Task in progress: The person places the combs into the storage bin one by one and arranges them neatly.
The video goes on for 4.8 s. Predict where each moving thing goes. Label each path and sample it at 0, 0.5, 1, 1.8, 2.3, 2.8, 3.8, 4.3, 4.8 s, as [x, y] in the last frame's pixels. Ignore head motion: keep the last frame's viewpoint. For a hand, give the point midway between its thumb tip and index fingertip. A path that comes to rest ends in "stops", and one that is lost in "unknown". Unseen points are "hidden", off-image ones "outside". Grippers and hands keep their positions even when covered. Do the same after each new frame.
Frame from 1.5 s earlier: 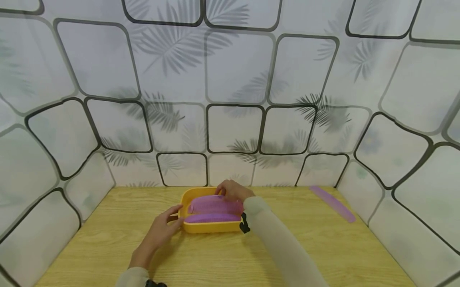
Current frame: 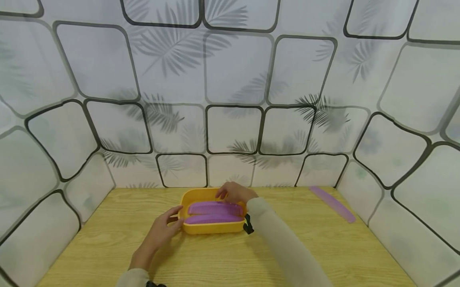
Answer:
right hand: [221, 200] [225, 197] [234, 195] [263, 196] [277, 197] [293, 199] [319, 202] [327, 202] [333, 202]

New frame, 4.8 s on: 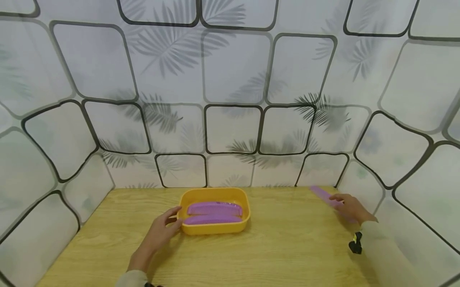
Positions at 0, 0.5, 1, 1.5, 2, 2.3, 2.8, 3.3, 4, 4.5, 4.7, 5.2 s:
translucent purple comb: [333, 203] [332, 202] [331, 202] [331, 202] [331, 203] [329, 202] [327, 202] [316, 202] [303, 203] [292, 201] [287, 201] [280, 200]
right hand: [333, 202] [333, 203] [333, 203] [334, 201] [334, 200] [334, 199] [330, 197] [316, 196] [304, 197] [295, 196] [290, 195] [282, 193]

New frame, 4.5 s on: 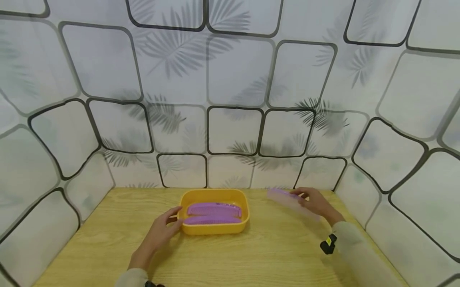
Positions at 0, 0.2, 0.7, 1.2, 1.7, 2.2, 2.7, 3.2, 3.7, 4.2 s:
translucent purple comb: [292, 202] [287, 201] [280, 200] [273, 197] [264, 195] [254, 195] [247, 194] [241, 194] [237, 196] [231, 197]
right hand: [293, 197] [289, 196] [281, 194] [274, 190] [265, 188] [256, 189] [249, 188] [242, 187] [237, 190] [231, 191]

